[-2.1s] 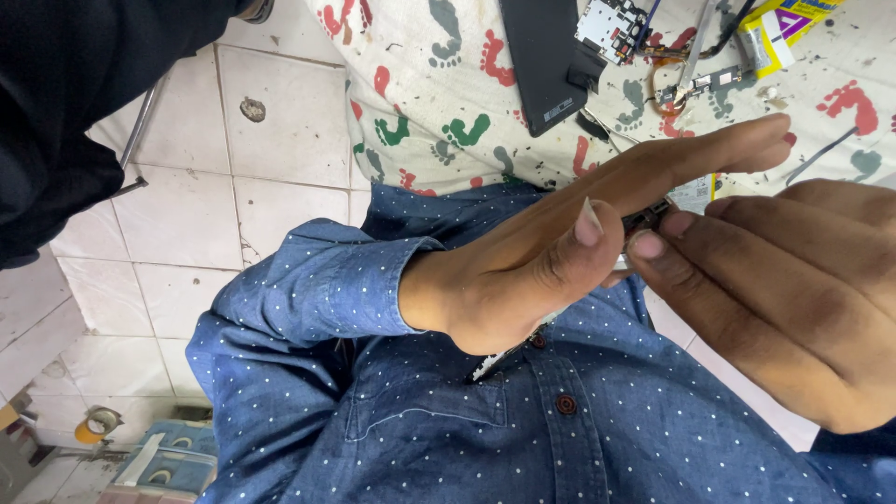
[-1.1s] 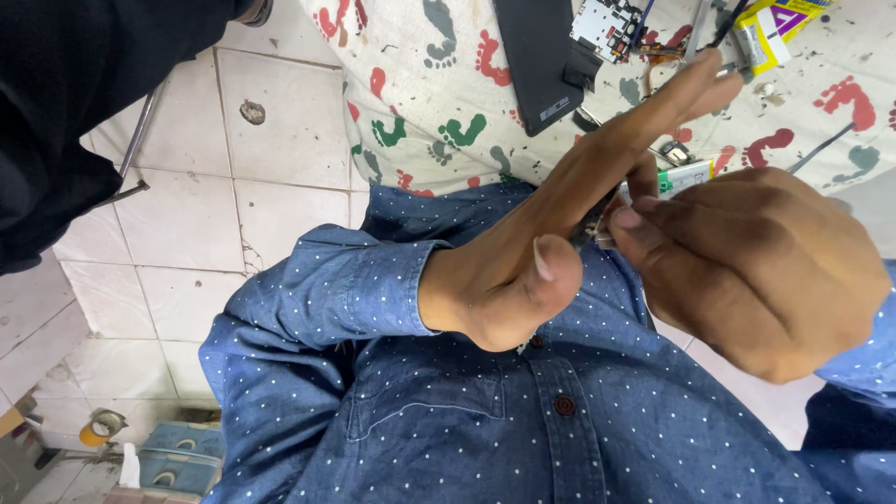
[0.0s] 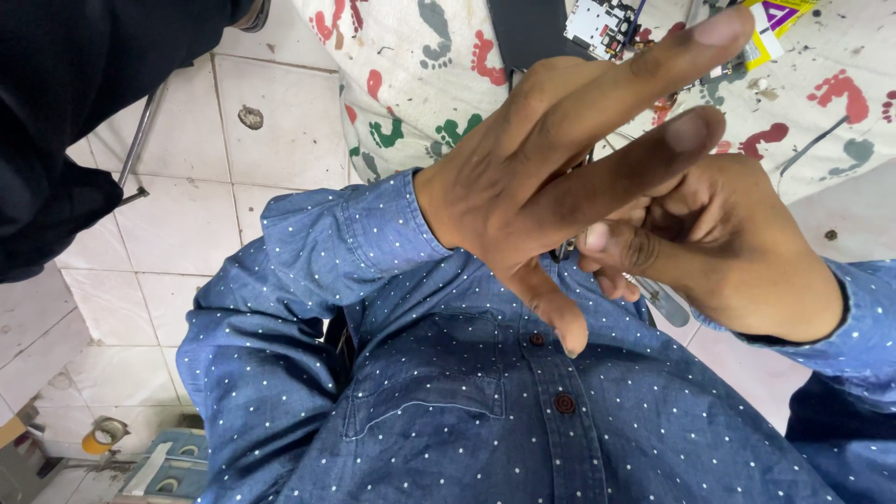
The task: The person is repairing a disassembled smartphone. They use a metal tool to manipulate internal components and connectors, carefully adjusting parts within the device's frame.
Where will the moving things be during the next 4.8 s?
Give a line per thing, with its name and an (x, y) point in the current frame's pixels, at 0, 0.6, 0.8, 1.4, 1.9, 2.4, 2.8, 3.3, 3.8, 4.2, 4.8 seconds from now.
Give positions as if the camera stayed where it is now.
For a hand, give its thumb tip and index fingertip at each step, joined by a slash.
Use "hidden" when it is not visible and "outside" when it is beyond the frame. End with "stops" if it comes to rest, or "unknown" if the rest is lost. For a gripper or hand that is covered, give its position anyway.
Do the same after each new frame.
opened smartphone frame: (567, 241) (561, 237) (561, 261) (560, 279) (553, 282) (581, 236) (563, 243) (574, 232) (578, 212) (566, 263) (540, 274)
metal tweezers: (651, 291) (665, 270) (670, 262) (687, 236) hidden hidden hidden (671, 293) hidden hidden hidden
left hand: (532, 335)/(672, 123) (517, 193)/(677, 72) (513, 179)/(676, 104) (541, 180)/(703, 129) (566, 201)/(699, 134) (522, 241)/(638, 68) (527, 305)/(633, 49) (570, 303)/(687, 108) (574, 260)/(686, 41) (622, 234)/(754, 51) (590, 147)/(704, 140)
right hand: (598, 246)/(594, 248) (648, 233)/(629, 184) (668, 250)/(630, 207) (674, 256)/(635, 242) (679, 250)/(638, 243) (609, 253)/(615, 227) (591, 247)/(614, 224) (611, 233)/(606, 231) (670, 224)/(648, 188) (654, 225)/(642, 223) (678, 209)/(647, 213)

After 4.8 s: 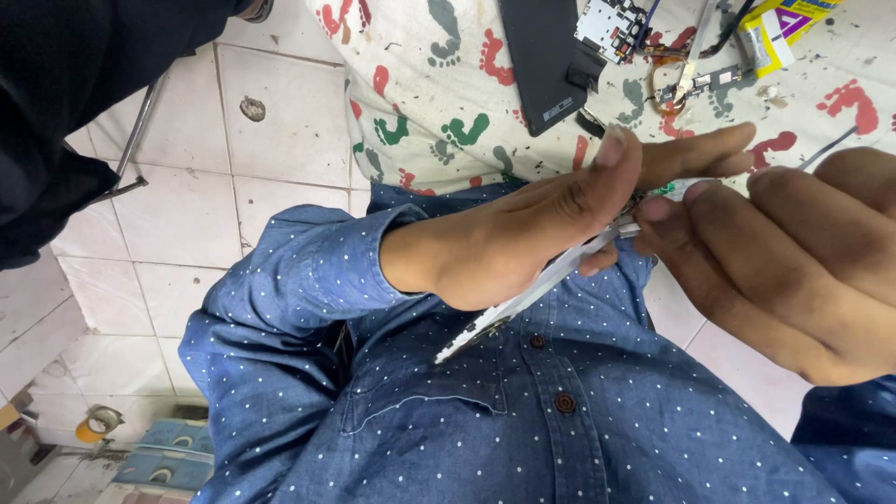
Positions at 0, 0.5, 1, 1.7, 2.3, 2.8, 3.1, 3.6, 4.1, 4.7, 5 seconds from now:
opened smartphone frame: (543, 281) (529, 286) (572, 221) (576, 240) (562, 219) (575, 264) (576, 270) (591, 229) (574, 242) (552, 288) (581, 236)
metal tweezers: hidden hidden hidden hidden (683, 227) hidden hidden hidden (662, 255) (639, 327) hidden
left hand: (598, 154)/(713, 146) (604, 154)/(702, 124) (503, 292)/(629, 57) (536, 300)/(647, 131) (559, 290)/(718, 52) (556, 267)/(691, 36) (585, 287)/(726, 14) (522, 271)/(686, 24) (509, 367)/(653, 56) (553, 337)/(709, 200) (513, 239)/(664, 51)
right hand: (685, 216)/(654, 220) (661, 211)/(641, 200) (613, 222)/(604, 207) (613, 236)/(620, 223) (595, 199)/(600, 185) (662, 256)/(647, 221) (650, 257)/(636, 225) (622, 196)/(639, 193) (592, 230)/(620, 216) (594, 281)/(580, 281) (637, 275)/(630, 241)

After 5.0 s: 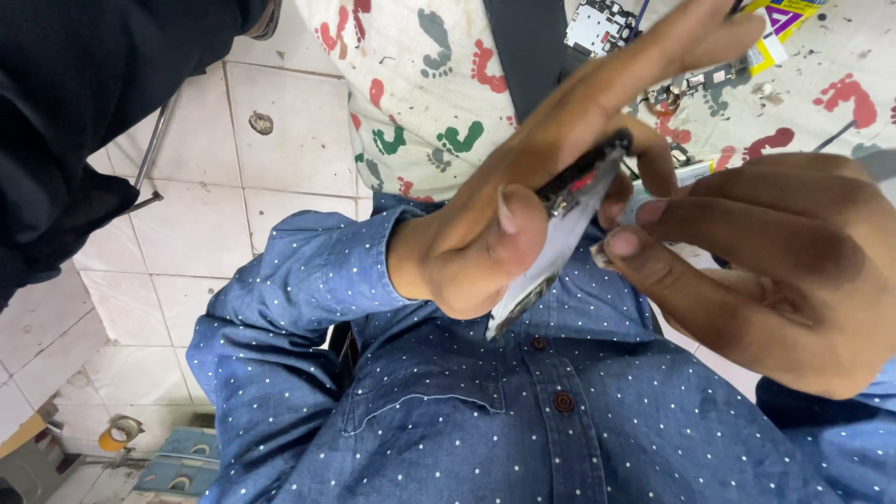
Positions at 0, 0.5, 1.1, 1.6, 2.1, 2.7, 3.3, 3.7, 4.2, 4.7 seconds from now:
opened smartphone frame: (561, 235) (552, 293) (578, 257) (583, 269) (574, 285) (583, 240) (596, 264) (601, 268) (598, 261) (629, 272)
metal tweezers: hidden hidden hidden hidden (641, 320) (717, 211) (705, 252) (692, 273) (774, 242) (751, 262)
left hand: (488, 239)/(642, 52) (524, 286)/(664, 47) (549, 310)/(679, 29) (522, 337)/(669, 70) (561, 359)/(691, 117) (573, 298)/(702, 103) (586, 274)/(707, 107) (602, 260)/(710, 132) (609, 200)/(615, 173) (621, 239)/(618, 196)
right hand: (626, 273)/(615, 239) (670, 303)/(621, 244) (649, 276)/(631, 230) (607, 255)/(620, 235) (614, 281)/(601, 258) (619, 246)/(672, 181) (613, 265)/(649, 222) (622, 259)/(661, 218) (659, 221)/(679, 201) (654, 229)/(689, 214)

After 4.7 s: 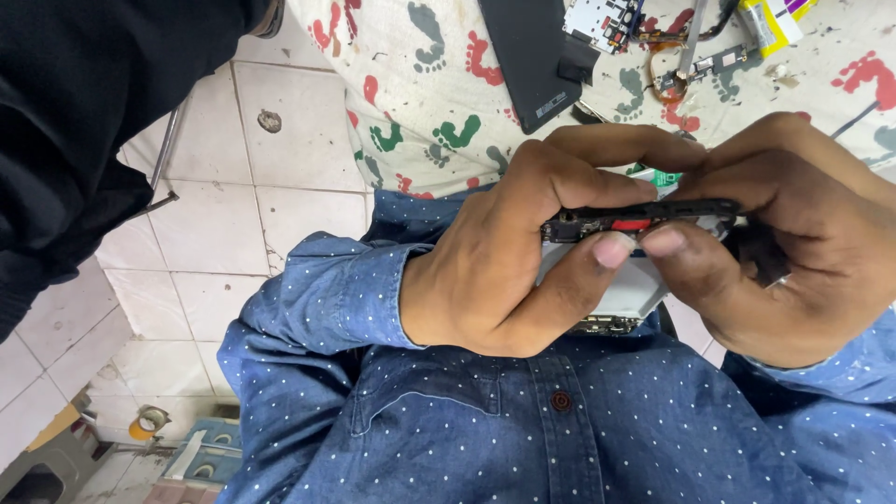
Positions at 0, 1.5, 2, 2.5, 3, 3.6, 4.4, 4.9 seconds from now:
opened smartphone frame: (623, 269) (634, 281) (645, 256) (664, 247) (561, 226) (558, 234) (556, 238) (574, 235)
metal tweezers: (756, 255) (800, 297) (795, 282) (782, 274) (688, 227) hidden hidden hidden
left hand: (610, 238)/(606, 192) (619, 169)/(646, 174) (631, 198)/(647, 172) (656, 248)/(660, 198) (568, 178)/(561, 152) (526, 193)/(589, 183) (528, 240)/(581, 200) (559, 266)/(592, 205)
right hand: (652, 221)/(690, 203) (701, 333)/(688, 225) (688, 278)/(710, 217) (671, 252)/(707, 212) (697, 216)/(704, 196) (578, 241)/(605, 205) (572, 248)/(583, 217) (583, 254)/(618, 237)

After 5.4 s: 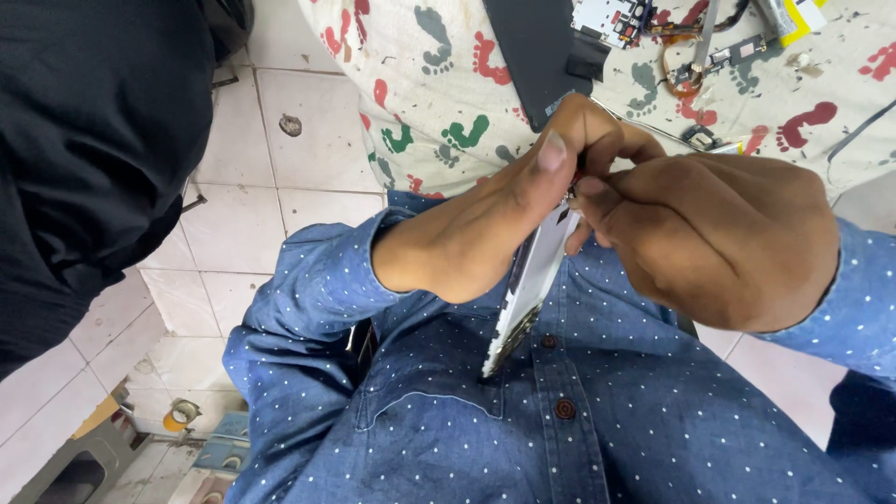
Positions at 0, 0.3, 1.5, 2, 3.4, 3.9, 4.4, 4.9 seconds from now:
opened smartphone frame: (532, 280) (466, 257) (557, 219) (555, 231) (550, 266) (547, 261) (550, 261) (556, 285)
metal tweezers: hidden (773, 97) hidden (682, 225) (681, 213) (679, 223) (739, 138) (767, 138)
left hand: (531, 151)/(639, 171) (580, 87)/(578, 208) (516, 231)/(589, 156) (527, 200)/(593, 152) (551, 230)/(604, 183) (539, 207)/(584, 164) (525, 74)/(568, 99) (526, 80)/(569, 131)
right hand: (597, 200)/(600, 200) (608, 195)/(621, 162) (592, 202)/(604, 175) (576, 191)/(598, 168) (591, 246)/(599, 201) (581, 223)/(589, 176) (641, 128)/(606, 103) (652, 135)/(613, 102)

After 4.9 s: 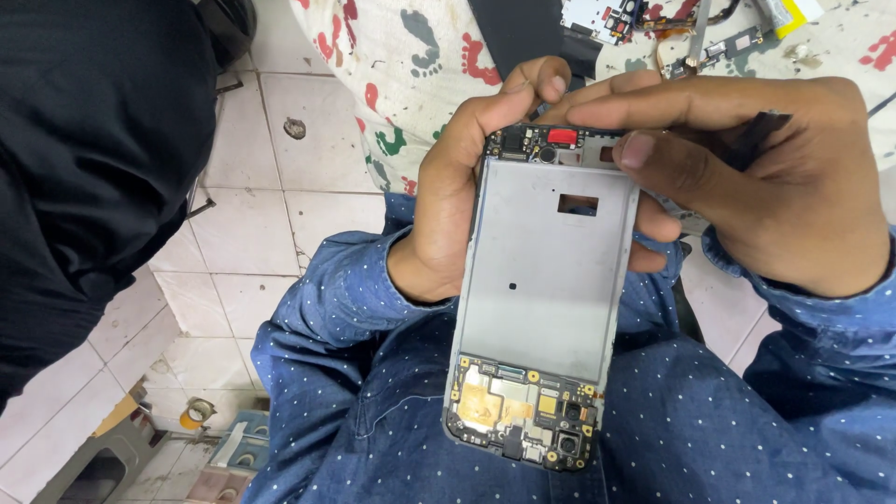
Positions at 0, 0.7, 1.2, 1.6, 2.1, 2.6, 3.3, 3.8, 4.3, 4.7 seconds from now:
opened smartphone frame: (542, 291) (562, 284) (571, 290) (572, 325) (573, 340) (569, 344) (628, 187) (587, 196) (618, 195) (623, 232)
metal tweezers: (749, 140) (730, 171) (732, 184) (726, 234) (744, 231) (737, 252) (821, 217) (770, 348) (729, 309) (763, 299)
left hand: (505, 87)/(550, 137) (518, 122)/(544, 123) (543, 143)/(561, 138) (580, 228)/(596, 180) (591, 263)/(612, 196) (585, 271)/(615, 196) (644, 184)/(628, 141) (648, 248)/(633, 235) (632, 277)/(617, 281) (607, 236)/(594, 210)
right hand: (634, 138)/(594, 107) (614, 192)/(593, 133) (618, 201)/(596, 153) (624, 267)/(605, 239) (625, 287)/(599, 259) (626, 299)/(612, 264) (671, 197)/(668, 173) (657, 252)/(682, 234) (623, 295)/(671, 294) (635, 227)/(685, 199)

